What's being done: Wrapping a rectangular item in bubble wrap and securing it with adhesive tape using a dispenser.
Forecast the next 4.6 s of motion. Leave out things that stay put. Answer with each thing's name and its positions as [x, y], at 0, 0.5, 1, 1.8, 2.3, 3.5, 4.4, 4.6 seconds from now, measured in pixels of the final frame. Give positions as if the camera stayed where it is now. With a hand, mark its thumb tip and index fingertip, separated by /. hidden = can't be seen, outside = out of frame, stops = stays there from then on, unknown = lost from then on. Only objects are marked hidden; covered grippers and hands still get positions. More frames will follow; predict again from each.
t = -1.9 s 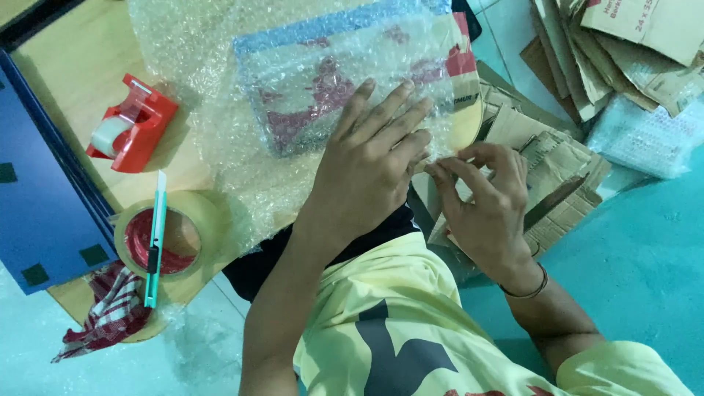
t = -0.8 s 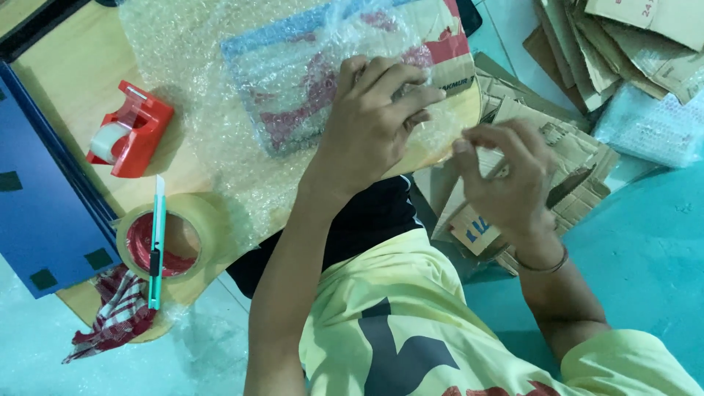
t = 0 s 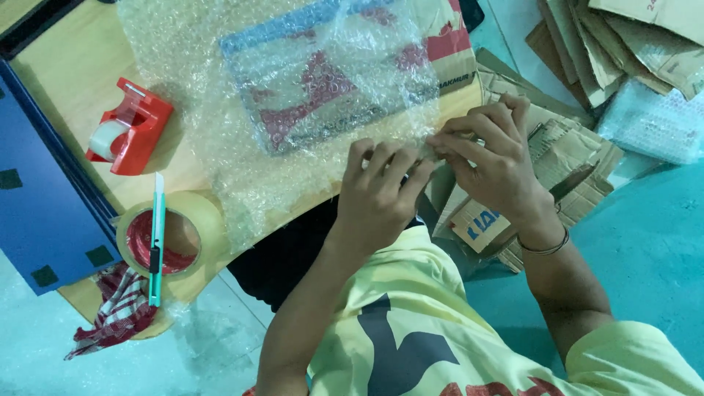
clear bubble wrap sheet: [284, 105] [287, 106] [292, 106] [293, 105] [293, 107] [298, 106] [308, 107] [306, 107]
scrap of clear tape: hidden hidden hidden hidden hidden [423, 176] [415, 176] [409, 168]
left hand: [421, 173]/[424, 160] [428, 180]/[429, 173] [415, 184]/[428, 188] [407, 214]/[422, 217] [396, 208]/[404, 212] [416, 191]/[404, 184] [439, 191]/[406, 193] [421, 183]/[403, 181]
right hand: [445, 147]/[432, 141] [444, 174]/[434, 147] [427, 177]/[434, 183] [437, 166]/[446, 177] [432, 147]/[427, 160] [421, 175]/[432, 174] [422, 166]/[432, 164] [423, 163]/[432, 165]

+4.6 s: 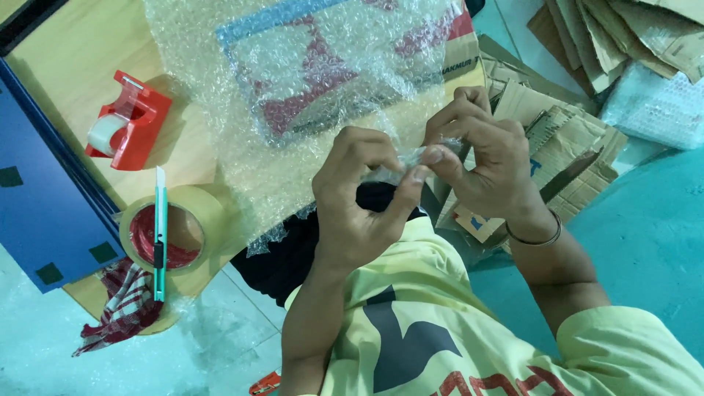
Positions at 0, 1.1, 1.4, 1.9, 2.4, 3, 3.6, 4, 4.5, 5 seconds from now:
clear bubble wrap sheet: [303, 99] [308, 95] [305, 102] [324, 81] [320, 66] [329, 75] [326, 85] [317, 98] [317, 91] [303, 74]
scrap of clear tape: [407, 160] [380, 159] [273, 212] [141, 299] [160, 291] [167, 293] stops
left hand: [419, 175]/[401, 172] [352, 168]/[353, 174] [263, 203]/[260, 202] [139, 311]/[123, 311] [174, 321]/[167, 292] [264, 268]/[246, 250] [295, 202]/[287, 184] [276, 206]/[262, 188] [306, 220]/[288, 196] [319, 204]/[311, 189]
right hand: [422, 155]/[432, 157] [412, 159]/[425, 157] [430, 137]/[445, 140] [417, 166]/[416, 157] [416, 169]/[412, 159] [423, 168]/[415, 140] [424, 170]/[403, 144] [521, 146]/[501, 96] [505, 71]/[484, 103] [434, 118]/[446, 75]

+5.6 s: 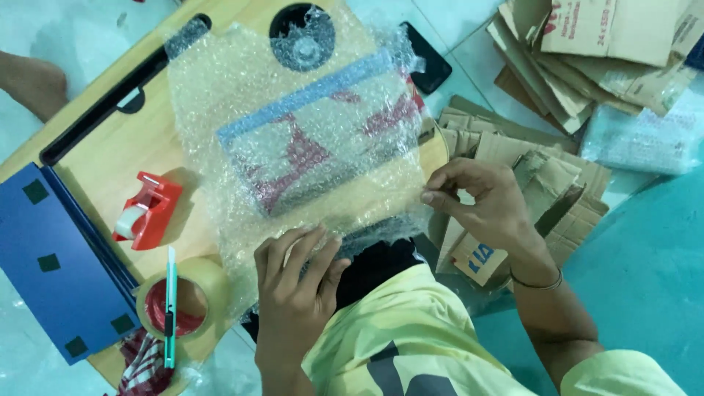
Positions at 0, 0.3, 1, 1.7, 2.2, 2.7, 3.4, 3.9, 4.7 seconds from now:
left hand: [346, 260]/[339, 240] [365, 245]/[356, 225] [407, 118]/[428, 90] [435, 120]/[433, 102] [413, 113]/[424, 114] [397, 116]/[417, 115] [427, 128]/[424, 125] [407, 118]/[415, 120] [378, 67]/[394, 33]
right hand: [428, 200]/[431, 189] [439, 196]/[448, 170] [436, 123]/[427, 106] [432, 110]/[429, 116] [436, 105]/[430, 119] [439, 104]/[434, 120] [437, 109]/[434, 124] [440, 112]/[432, 118] [433, 172]/[404, 159]

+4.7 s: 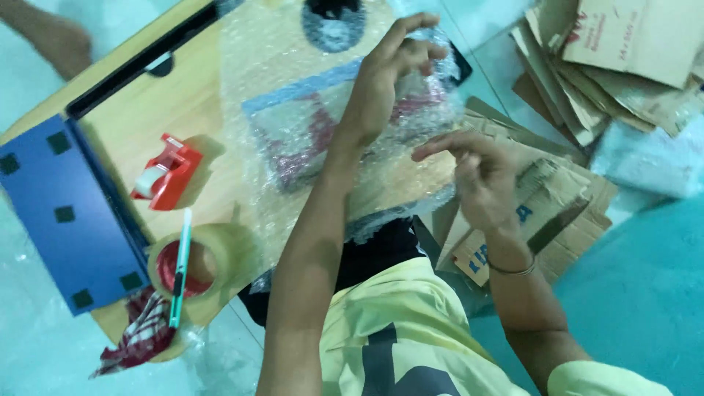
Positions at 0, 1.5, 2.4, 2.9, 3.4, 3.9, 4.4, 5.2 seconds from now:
clear bubble wrap sheet: [330, 132] [328, 143] [316, 130] [318, 138] [354, 149] [369, 138] [370, 127] [360, 134]
left hand: [417, 54]/[435, 23] [173, 321]/[166, 323] [255, 363]/[240, 325] [333, 172]/[313, 126] [355, 167]/[345, 125] [469, 57]/[513, 21] [474, 51]/[481, 61] [485, 76]/[476, 54]
right hand: [465, 162]/[432, 149] [383, 158]/[385, 126] [407, 176]/[381, 160] [447, 189]/[466, 187] [505, 57]/[485, 61] [487, 76]/[480, 63] [492, 62]/[484, 73] [588, 7]/[559, 24]

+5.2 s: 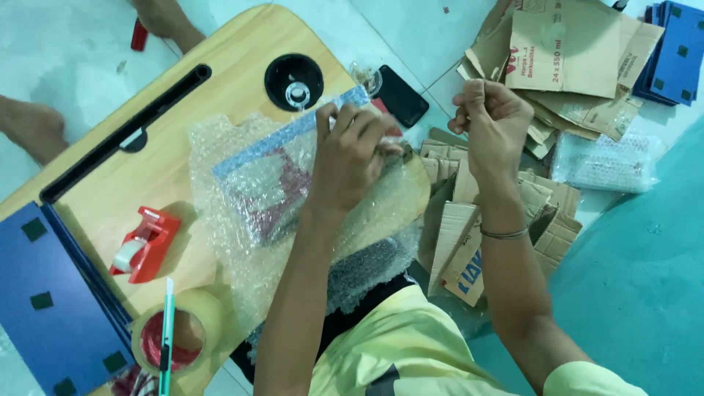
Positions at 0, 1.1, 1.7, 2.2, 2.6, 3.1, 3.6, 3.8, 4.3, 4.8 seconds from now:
clear bubble wrap sheet: [303, 215] [292, 200] [290, 210] [292, 220] [285, 230] [279, 240] [272, 251] [277, 244] [282, 242] [293, 234]
left hand: [408, 145]/[396, 127] [187, 366]/[165, 377] outside outside outside [267, 254]/[244, 224] [271, 266]/[244, 234] [278, 270]/[244, 233] [252, 259]/[193, 221] [261, 248]/[200, 222]
right hand: [479, 81]/[462, 92] [350, 208]/[341, 190] [344, 234]/[335, 216] [341, 231]/[333, 223] [328, 242]/[320, 226] [349, 238]/[332, 227] [325, 166]/[324, 141] [333, 169]/[328, 140] [302, 171]/[299, 103] [302, 178]/[307, 81]

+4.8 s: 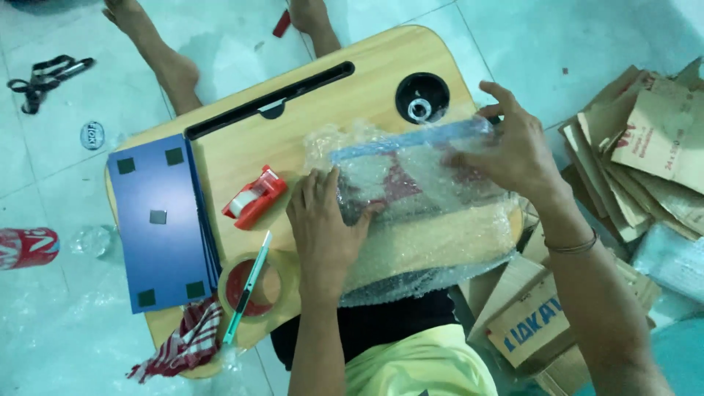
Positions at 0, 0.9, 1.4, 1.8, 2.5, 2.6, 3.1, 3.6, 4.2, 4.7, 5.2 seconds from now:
clear bubble wrap sheet: [416, 207] [414, 215] [413, 226] [408, 222] [399, 220] stops
left hand: [385, 208]/[337, 170] [387, 225]/[333, 178] [482, 169]/[482, 135] [466, 157]/[469, 159] [446, 176]/[449, 155] [436, 172]/[440, 165] [436, 178]/[442, 169] [439, 167]/[442, 176] [438, 171]/[436, 185] [422, 172]/[435, 160] [442, 177]/[442, 159]
right hand: [444, 160]/[482, 84] [495, 149]/[493, 114] [484, 167]/[481, 142] [495, 158]/[478, 158] [464, 187]/[466, 166] [460, 187]/[463, 168] [460, 186]/[462, 171] [450, 185]/[450, 170] [446, 194]/[453, 165] [450, 182]/[451, 175] [455, 180]/[457, 171]

